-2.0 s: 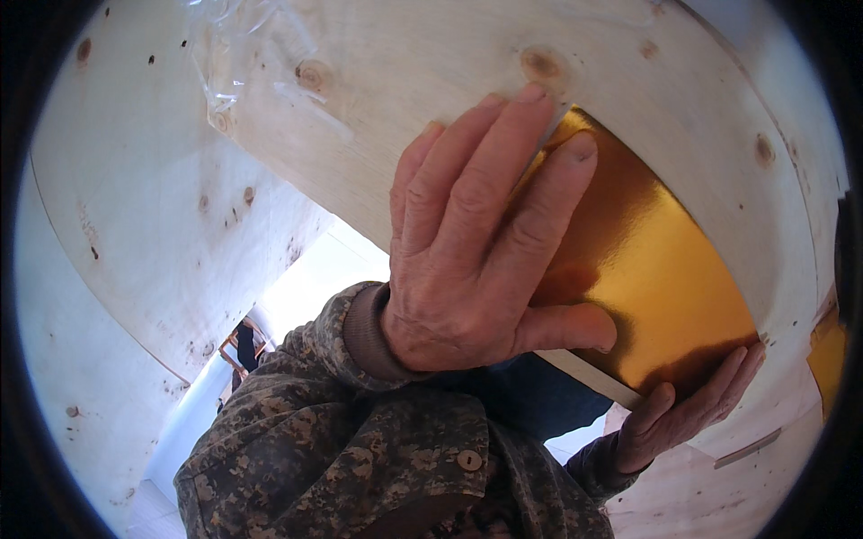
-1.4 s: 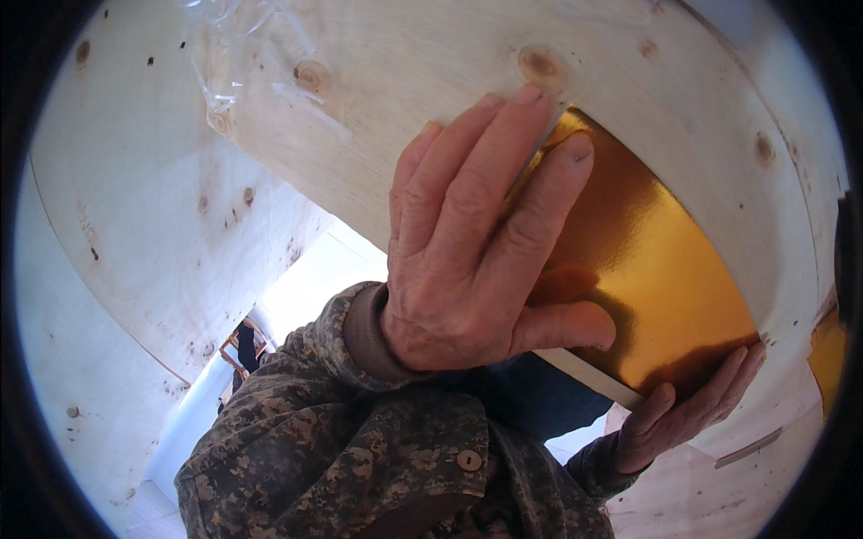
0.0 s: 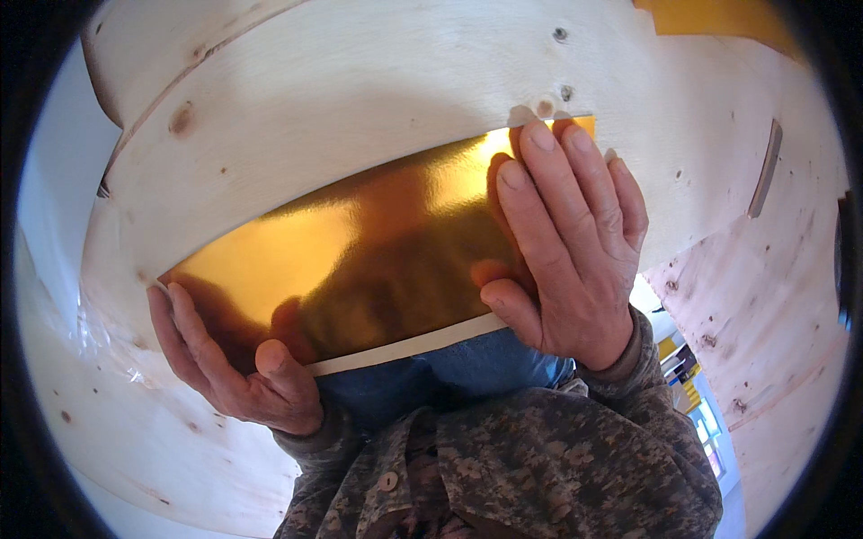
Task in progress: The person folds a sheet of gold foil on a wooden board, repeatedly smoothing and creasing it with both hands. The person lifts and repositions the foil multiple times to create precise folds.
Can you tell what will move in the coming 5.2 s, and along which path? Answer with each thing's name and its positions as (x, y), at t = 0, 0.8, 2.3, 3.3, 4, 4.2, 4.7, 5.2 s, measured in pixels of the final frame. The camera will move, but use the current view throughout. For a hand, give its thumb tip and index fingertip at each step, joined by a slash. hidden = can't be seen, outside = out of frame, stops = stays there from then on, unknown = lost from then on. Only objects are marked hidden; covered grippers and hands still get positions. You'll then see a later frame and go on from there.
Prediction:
gold foil sheet with white backing: (384, 256) (344, 226) (364, 251) (380, 260) (331, 258) (329, 256) (329, 256) (293, 285)
left hand: (277, 352)/(171, 282) (249, 247)/(181, 240) (270, 293)/(184, 268) unknown
right hand: (477, 287)/(498, 170) (477, 231)/(503, 132) (479, 252)/(493, 144) (480, 275)/(485, 165) (506, 262)/(532, 141) (511, 263)/(540, 137) (510, 270)/(536, 135) unknown

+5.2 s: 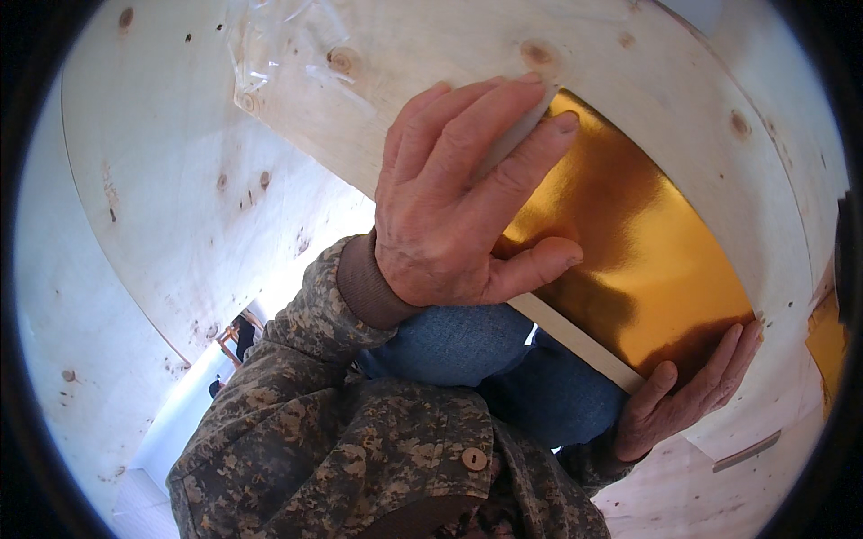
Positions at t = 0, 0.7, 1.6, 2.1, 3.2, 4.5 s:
left hand: (568, 243)/(562, 121) (567, 241)/(562, 125) (572, 244)/(562, 123) (565, 244)/(558, 124) (578, 253)/(564, 129) (578, 259)/(567, 133)

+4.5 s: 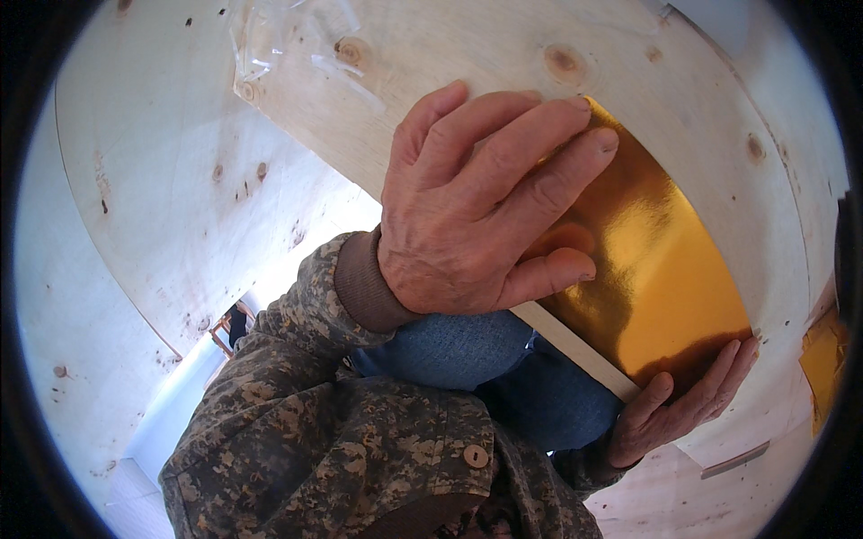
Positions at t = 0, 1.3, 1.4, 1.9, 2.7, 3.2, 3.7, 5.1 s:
gold foil sheet with white backing: (642, 261) (640, 260) (640, 260) hidden hidden (641, 261) (644, 272) (619, 334)

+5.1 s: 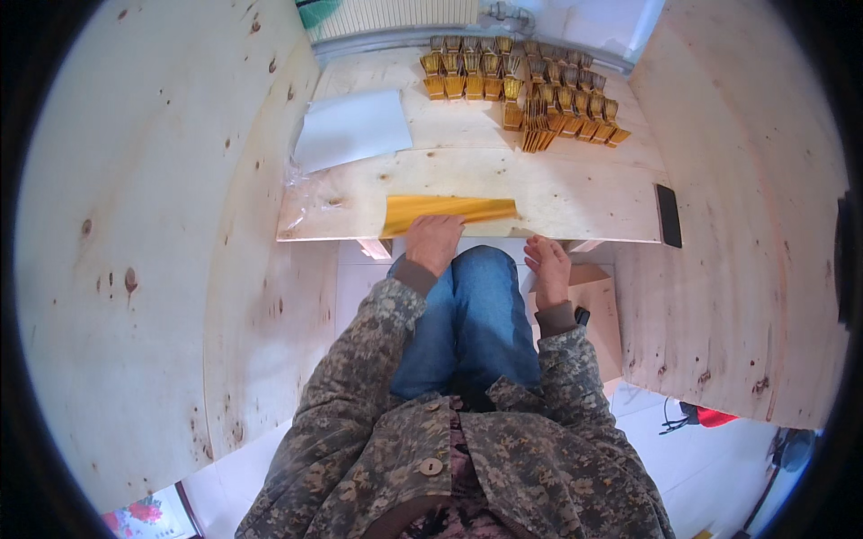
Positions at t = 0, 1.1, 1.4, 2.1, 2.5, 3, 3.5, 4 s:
gold foil sheet with white backing: (449, 214) (452, 277) (442, 289) (449, 340) (458, 351) (450, 359) (451, 348) (444, 342)
left hand: (463, 229)/(463, 216) (429, 273)/(435, 246) (425, 273)/(388, 232) (408, 275)/(360, 225) (404, 237)/(396, 230) (420, 243)/(407, 242) (407, 242)/(396, 229) (399, 236)/(391, 226)
right hand: (540, 238)/(533, 234) (517, 195)/(499, 178) (499, 231)/(481, 210) (477, 251)/(470, 241) (458, 262)/(455, 251) (446, 267)/(444, 256) (443, 265)/(447, 261) (430, 266)/(431, 265)

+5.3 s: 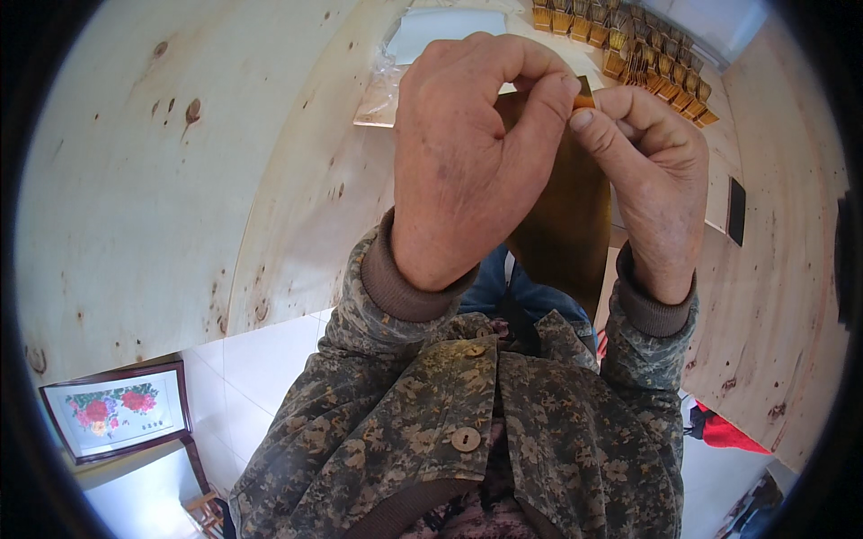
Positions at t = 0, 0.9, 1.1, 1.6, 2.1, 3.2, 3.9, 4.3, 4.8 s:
gold foil sheet with white backing: (564, 206) (559, 207) (557, 208) (555, 210) (551, 211) (548, 214) stops
left hand: (554, 84)/(543, 71) (548, 87)/(537, 77) (543, 87)/(536, 77) (543, 90)/(532, 75) (538, 94)/(527, 83) (535, 103)/(527, 88) (535, 103)/(525, 91) (537, 102)/(530, 92) (528, 104)/(521, 90)
right hand: (574, 110)/(570, 118) (568, 116)/(564, 120) (567, 116)/(563, 120) (565, 116)/(560, 123) (559, 121)/(556, 126) unknown

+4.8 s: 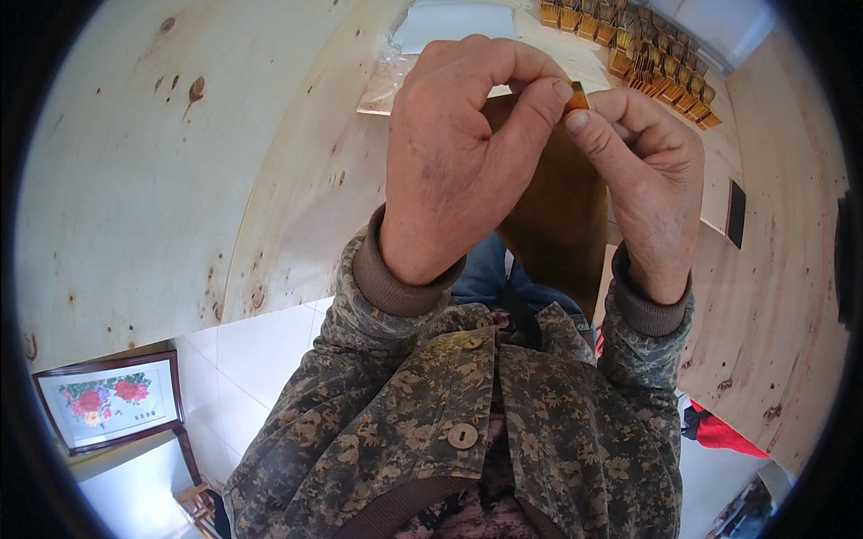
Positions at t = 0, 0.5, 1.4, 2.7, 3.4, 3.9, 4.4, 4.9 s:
gold foil sheet with white backing: (557, 203) (553, 202) (549, 203) (545, 208) (541, 211) (536, 206) stops
left hand: (546, 90)/(538, 76) (543, 90)/(543, 87) (536, 90)/(531, 80) (534, 95)/(526, 78) (527, 102)/(523, 86) (519, 97)/(516, 84) (515, 98)/(509, 85) (526, 98)/(515, 89)
right hand: (571, 114)/(567, 126) (566, 116)/(563, 126) (559, 120)/(557, 120) (557, 127)/(558, 127) (553, 131)/(558, 132) (548, 131)/(550, 136) stops

